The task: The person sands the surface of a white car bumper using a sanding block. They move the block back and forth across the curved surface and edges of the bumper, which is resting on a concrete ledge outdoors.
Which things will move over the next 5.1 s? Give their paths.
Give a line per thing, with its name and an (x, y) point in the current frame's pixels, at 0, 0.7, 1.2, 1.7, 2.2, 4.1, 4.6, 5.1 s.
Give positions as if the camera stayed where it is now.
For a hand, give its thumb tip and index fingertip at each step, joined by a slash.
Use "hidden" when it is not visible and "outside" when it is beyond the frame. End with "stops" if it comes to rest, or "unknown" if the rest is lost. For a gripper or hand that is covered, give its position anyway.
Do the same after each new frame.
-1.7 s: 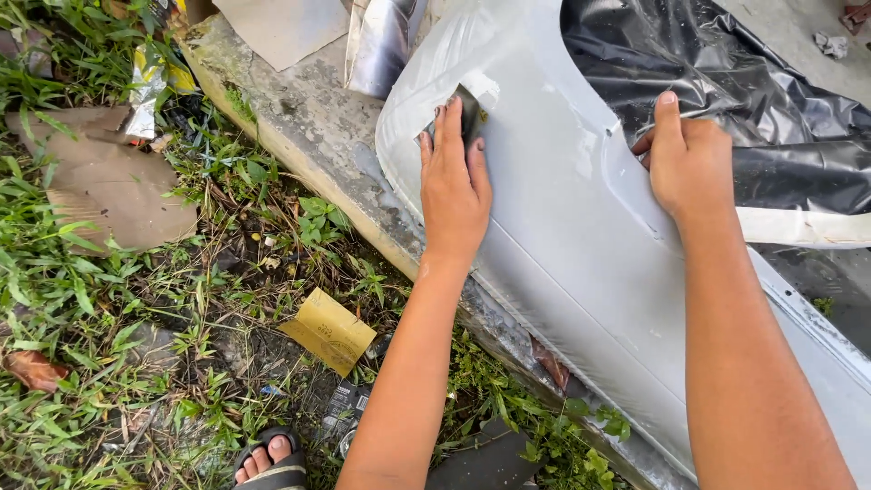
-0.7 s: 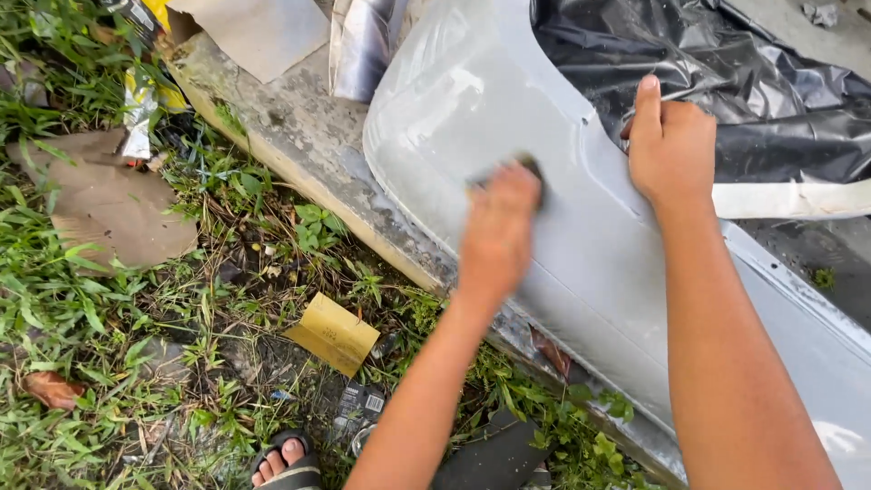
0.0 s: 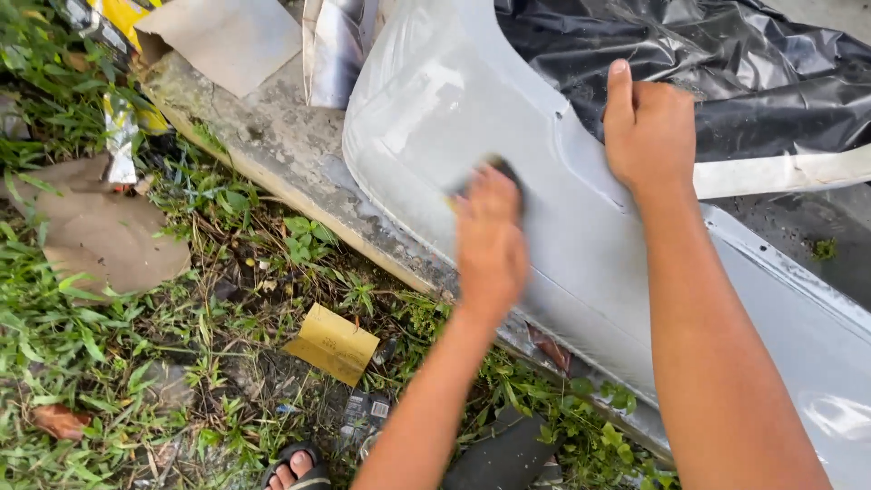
dark folded sandpaper with yellow backing: (490, 185) (484, 180) (450, 150) (514, 207) (540, 243) (569, 211) (511, 211) (470, 197)
left hand: (508, 224)/(502, 182) (497, 215)/(498, 181) (451, 192)/(470, 152) (509, 235)/(535, 208) (553, 285)/(555, 232) (599, 262)/(599, 214) (537, 249)/(527, 208) (492, 238)/(488, 198)
right hand: (620, 64)/(628, 136) (625, 62)/(637, 131) (632, 60)/(624, 128) (633, 65)/(618, 125) (622, 64)/(637, 119) (834, 264)/(832, 306) (838, 265)/(840, 315) (842, 260)/(839, 312)

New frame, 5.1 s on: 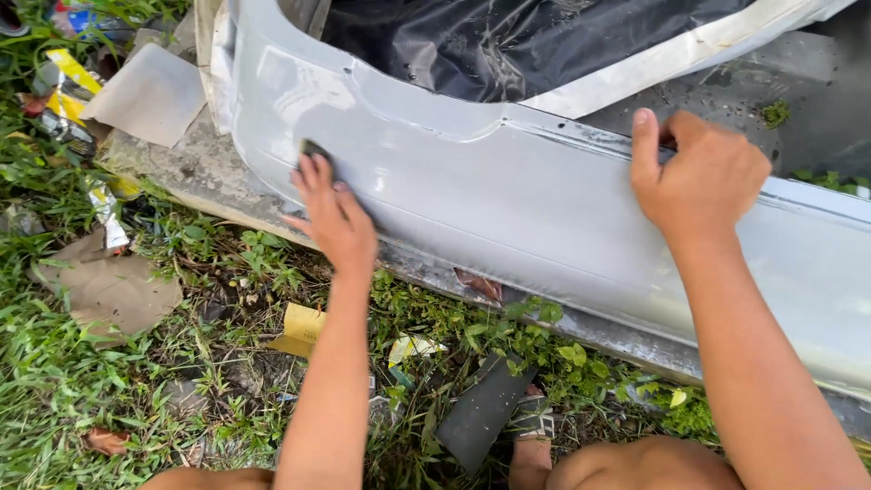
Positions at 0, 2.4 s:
left hand: (350, 192)/(336, 159) (355, 176)/(338, 140)
right hand: (649, 113)/(672, 163) (675, 123)/(687, 162)

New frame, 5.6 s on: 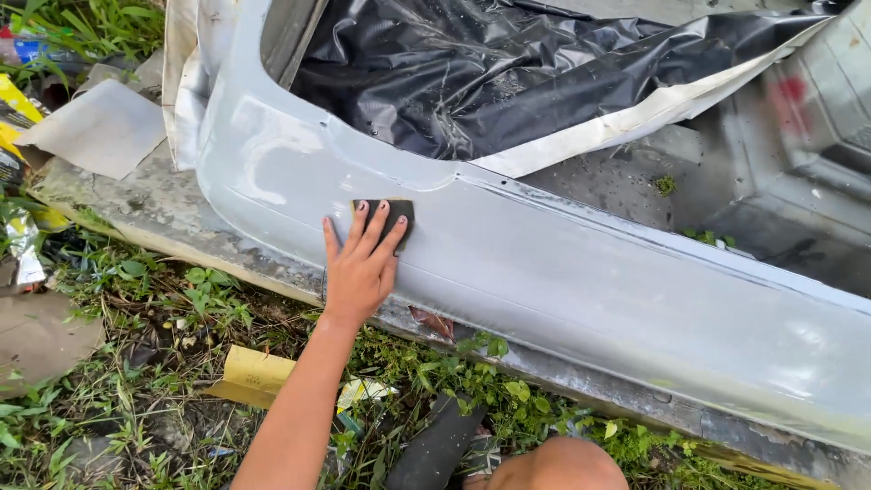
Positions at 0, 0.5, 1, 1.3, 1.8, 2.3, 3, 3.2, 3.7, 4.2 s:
dark folded sandpaper with yellow backing: (384, 222) (386, 221) (405, 246) (407, 230) (227, 135) (272, 152) (408, 167) (552, 126) (534, 142) (534, 149)
left hand: (392, 250)/(411, 220) (398, 248)/(409, 217) (419, 273)/(424, 238) (420, 255)/(424, 222) (287, 151)/(239, 120) (345, 175)/(299, 135) (382, 221)/(361, 188) (488, 283)/(493, 234) (216, 132)/(181, 111) (402, 198)/(355, 150)

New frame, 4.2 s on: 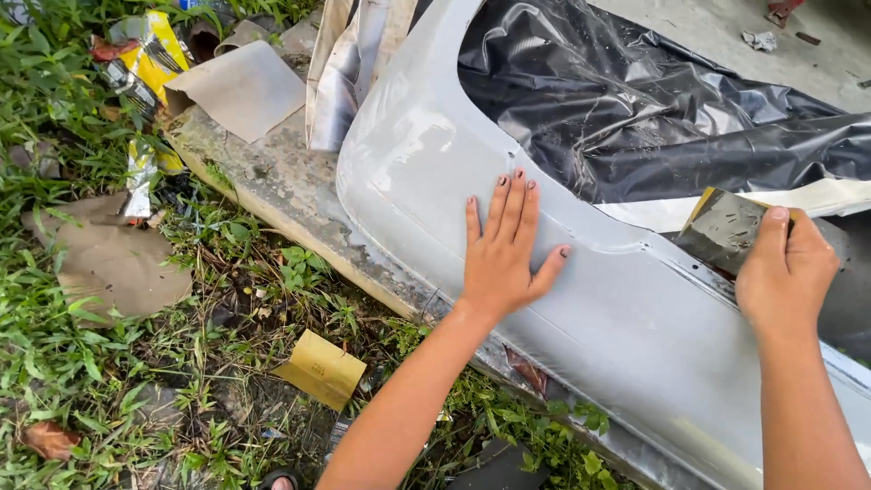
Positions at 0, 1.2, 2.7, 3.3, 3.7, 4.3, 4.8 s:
left hand: (566, 249)/(534, 188) (427, 154)/(388, 126) (624, 384)/(626, 330) (532, 314)/(526, 267) (490, 271)/(475, 225) (483, 228)/(443, 189) (489, 223)/(432, 190)
right hand: (783, 213)/(780, 258) (756, 204)/(750, 241) (767, 206)/(765, 249) stops

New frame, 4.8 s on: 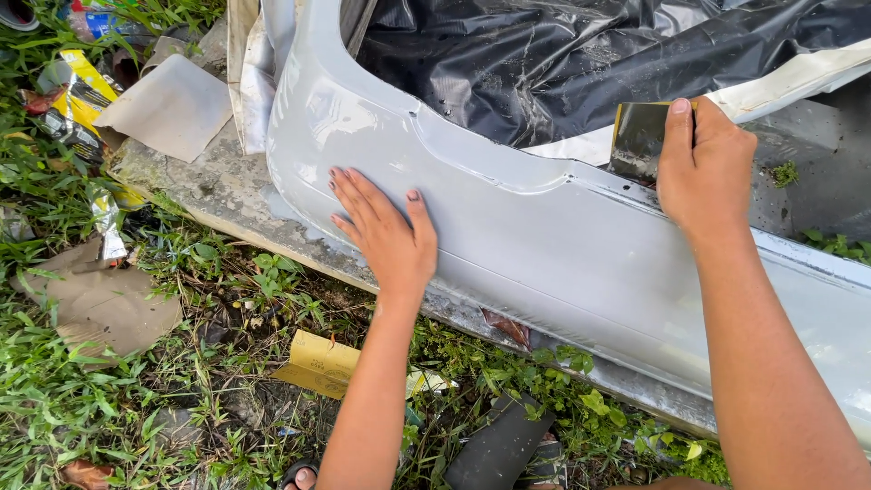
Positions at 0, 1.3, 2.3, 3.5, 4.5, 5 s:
dark folded sandpaper with yellow backing: (644, 140) (642, 140) (634, 140) (757, 153) outside outside
left hand: (408, 191)/(346, 170) (404, 193)/(340, 176) (502, 179)/(443, 128) (624, 309)/(673, 280) outside (718, 346)/(800, 311)
right hand: (686, 105)/(697, 153) (685, 105)/(695, 155) (665, 108)/(649, 137) (831, 136)/(781, 143) outside outside

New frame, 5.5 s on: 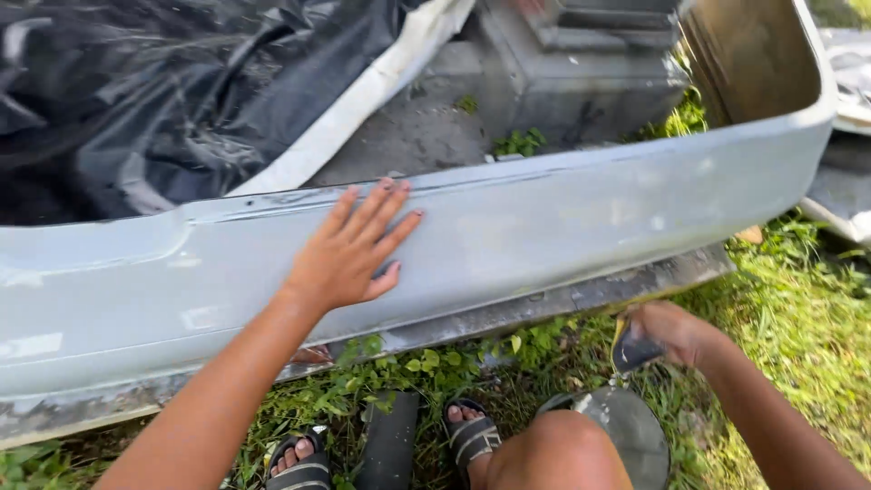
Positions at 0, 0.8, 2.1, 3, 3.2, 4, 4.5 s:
dark folded sandpaper with yellow backing: (634, 347) (478, 123) (644, 109) (693, 111) (693, 111) (693, 115) (638, 445)
left hand: (399, 265)/(420, 209) (305, 299)/(318, 241) (391, 297)/(416, 246) (561, 242)/(601, 192) (573, 237)/(614, 189) (550, 269)/(583, 222) (458, 303)/(499, 251)
right hand: (633, 331)/(618, 329) (506, 118)/(482, 104) (666, 126)/(661, 112) (712, 128)/(706, 116) (711, 128)/(704, 117) (714, 134)/(715, 127) (658, 438)/(630, 429)

